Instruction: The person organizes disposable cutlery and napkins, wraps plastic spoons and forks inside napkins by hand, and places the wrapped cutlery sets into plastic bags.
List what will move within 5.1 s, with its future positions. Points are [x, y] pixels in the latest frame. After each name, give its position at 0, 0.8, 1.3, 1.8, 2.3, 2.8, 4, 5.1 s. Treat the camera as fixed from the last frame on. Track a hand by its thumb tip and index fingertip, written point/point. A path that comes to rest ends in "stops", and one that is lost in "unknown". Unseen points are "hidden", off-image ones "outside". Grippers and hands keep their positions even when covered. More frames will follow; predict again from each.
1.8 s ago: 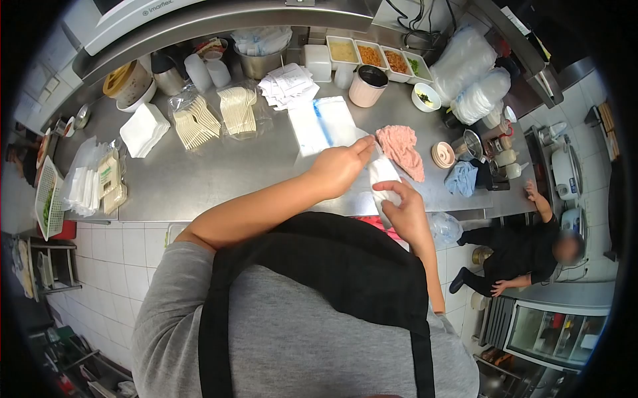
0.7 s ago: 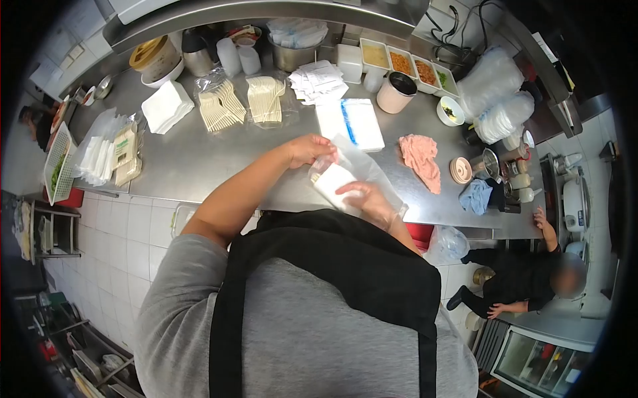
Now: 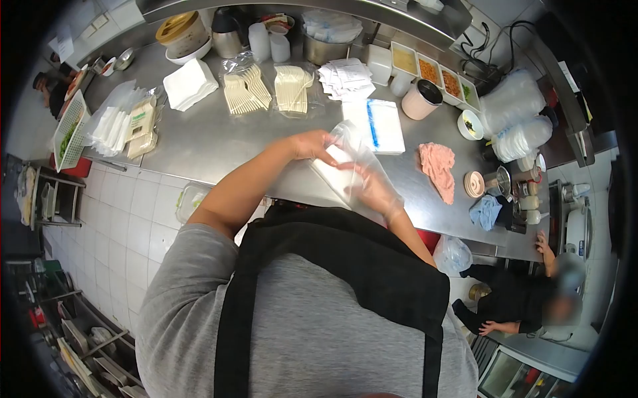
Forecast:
napkin-wrapped cutlery set: [336, 171] [204, 136] [118, 130] [105, 124] stops
clear plastic bag: [356, 167] [222, 116] [119, 113] [110, 112] stops
white paper napkin: [189, 84] [189, 84] [189, 84] [189, 84] [189, 84] [189, 83] [187, 82] [182, 95]
left hand: [337, 164]/[345, 155] [189, 125]/[191, 119] [101, 137]/[102, 134] [115, 121]/[102, 109] [171, 105]/[169, 95] [181, 97]/[180, 97] [188, 97]/[186, 95] [168, 93]/[171, 91]
right hand: [351, 192]/[340, 165] [258, 125]/[272, 97] [245, 126]/[249, 108] [239, 147]/[241, 127] [238, 145]/[242, 128] [240, 145]/[242, 127] [237, 147]/[237, 129] [240, 136]/[250, 124]

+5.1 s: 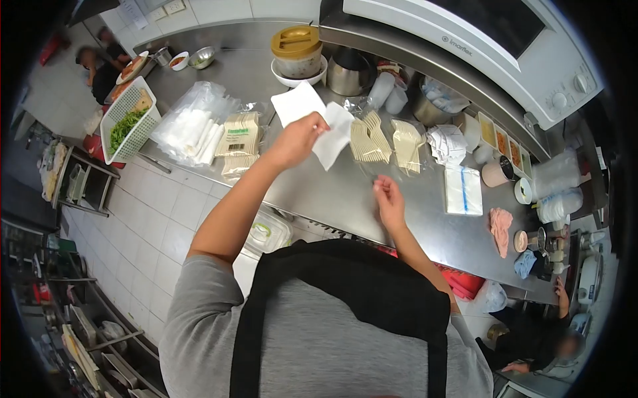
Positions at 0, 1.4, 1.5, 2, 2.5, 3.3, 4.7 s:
white paper napkin: [332, 134] [383, 213] [383, 213] [383, 213] [380, 211] [382, 214] [386, 202]
cream plastic fork: hidden [434, 206] [442, 214] [447, 225] [462, 233] [427, 224] hidden
cream plastic spoon: hidden hidden [401, 186] [427, 227] [427, 227] [426, 224] hidden
left hand: [321, 128]/[322, 127] [404, 191]/[409, 190] [416, 212]/[419, 212] [406, 205]/[413, 198] [364, 244]/[382, 228] [356, 238]/[362, 232] [374, 192]/[375, 186]
right hand: [374, 188]/[380, 176] [437, 232]/[438, 235] [442, 236]/[444, 238] [452, 240]/[454, 241] [461, 249]/[465, 248] [427, 238]/[431, 236] [392, 199]/[399, 178]

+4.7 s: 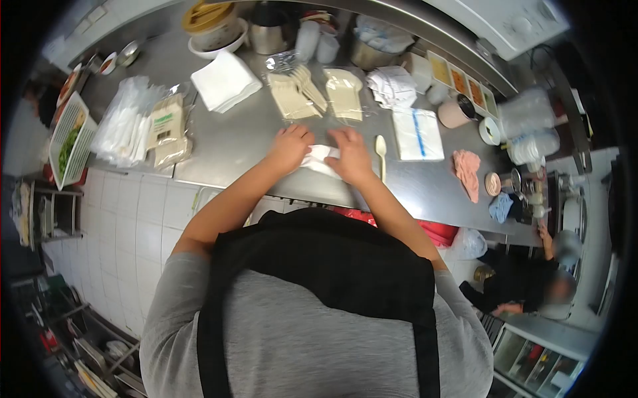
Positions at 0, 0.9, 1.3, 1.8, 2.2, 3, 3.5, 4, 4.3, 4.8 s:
white paper napkin: [321, 159] [464, 230] [470, 219] [459, 204] [456, 205] [442, 182] [446, 192] [494, 213] [467, 214] [457, 209]
clear plastic bag: hidden hidden hidden [424, 135] [438, 151] [433, 170] [437, 173] [473, 145] [447, 156] [443, 183]
left hand: [309, 150]/[309, 143] [456, 167]/[458, 166] [456, 153]/[458, 137] [418, 136]/[420, 132] [436, 157]/[437, 144] [443, 174]/[435, 161] [431, 157]/[439, 159] [471, 187]/[480, 182] [453, 185]/[462, 182] [452, 199]/[463, 192]
right hand: [331, 154]/[335, 130] [461, 238]/[475, 222] [469, 225]/[472, 212] [458, 210]/[458, 197] [453, 212]/[449, 203] [435, 179]/[436, 179] [438, 190]/[440, 192] [480, 220]/[490, 212] [455, 227]/[461, 213] [449, 221]/[454, 204]

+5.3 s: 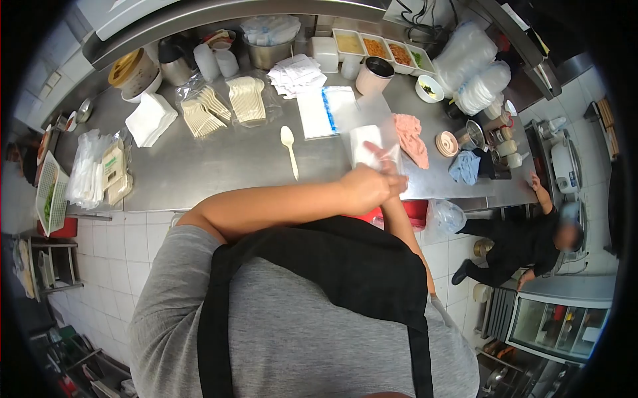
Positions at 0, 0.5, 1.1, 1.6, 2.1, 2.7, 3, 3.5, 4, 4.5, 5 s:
white paper napkin: [367, 149] [296, 157] [203, 183] [153, 180] [79, 180] stops
cream plastic spoon: [290, 150] [290, 150] [290, 150] [290, 150] [290, 150] [290, 150] [290, 150] [290, 150] [290, 150] [289, 148] [309, 153]
clear plastic bag: [371, 137] [321, 151] [223, 165] [163, 166] [88, 162] stops
white paper napkin: [151, 118] [151, 118] [151, 118] [151, 118] [151, 118] [151, 118] [149, 117] [149, 120] [188, 175] stops
left hand: [378, 196]/[401, 188] [283, 125]/[290, 122] [195, 157]/[203, 154] [136, 182]/[137, 168] [79, 187]/[76, 194] [118, 145]/[112, 135] [149, 137]/[146, 134] [135, 129]/[132, 129] [189, 201]/[186, 192] [218, 128]/[221, 125] [266, 179]/[273, 176]
right hand: [362, 166]/[365, 147] [308, 176]/[295, 153] [215, 189]/[196, 183] [171, 175]/[152, 154] [193, 179]/[181, 160] [192, 178]/[184, 167] [193, 178]/[186, 170] [193, 176]/[189, 163] [215, 162]/[221, 150] [271, 139]/[283, 130] [309, 168]/[317, 165]

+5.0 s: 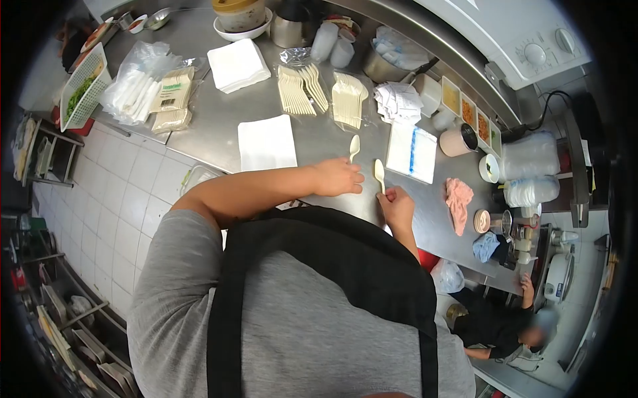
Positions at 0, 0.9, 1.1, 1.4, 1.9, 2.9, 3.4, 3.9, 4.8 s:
cream plastic spoon: [382, 181] [384, 183] [391, 191] [401, 188] [380, 178] [285, 168] [342, 178] [377, 190] [337, 175]
cream plastic fork: hidden [366, 120] [382, 164] [381, 178] [379, 177] [282, 169] [295, 171] [352, 188] [337, 178]
left hand: [343, 190]/[350, 191] [367, 148]/[367, 146] [384, 198]/[383, 196] [379, 214]/[387, 213] [264, 195]/[277, 172] [262, 181]/[267, 169] [284, 160]/[294, 158] [331, 179]/[333, 176] [278, 174]/[281, 148]
right hand: [380, 196]/[387, 197] [381, 197]/[388, 197] [389, 205]/[395, 206] [398, 202]/[404, 202] [381, 195]/[388, 193] [289, 182]/[297, 180] [345, 198]/[350, 193] [377, 211]/[382, 206] [350, 185]/[351, 175]

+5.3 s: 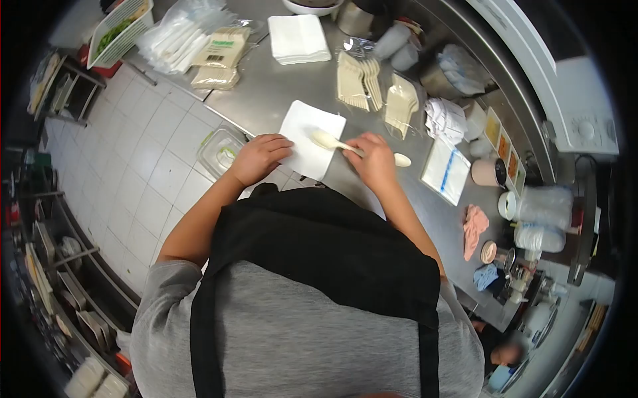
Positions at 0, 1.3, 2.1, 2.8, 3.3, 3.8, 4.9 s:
white paper napkin: [311, 139] [328, 139] [434, 311] [449, 273] [450, 260] [444, 261] [439, 241]
clear plastic bag: hidden hidden hidden [454, 178] [448, 183] [437, 184] [444, 220]
left hand: [276, 164]/[290, 151] [324, 129]/[323, 119] [470, 226]/[472, 226] [444, 178]/[447, 177] [452, 184]/[450, 168] [433, 184]/[442, 157] [438, 230]/[439, 223]
right hand: [348, 153]/[350, 146] [341, 146]/[342, 112] [432, 318]/[442, 315] [449, 283]/[452, 277] [448, 271]/[448, 262] [443, 271]/[443, 263] [441, 240]/[438, 241]

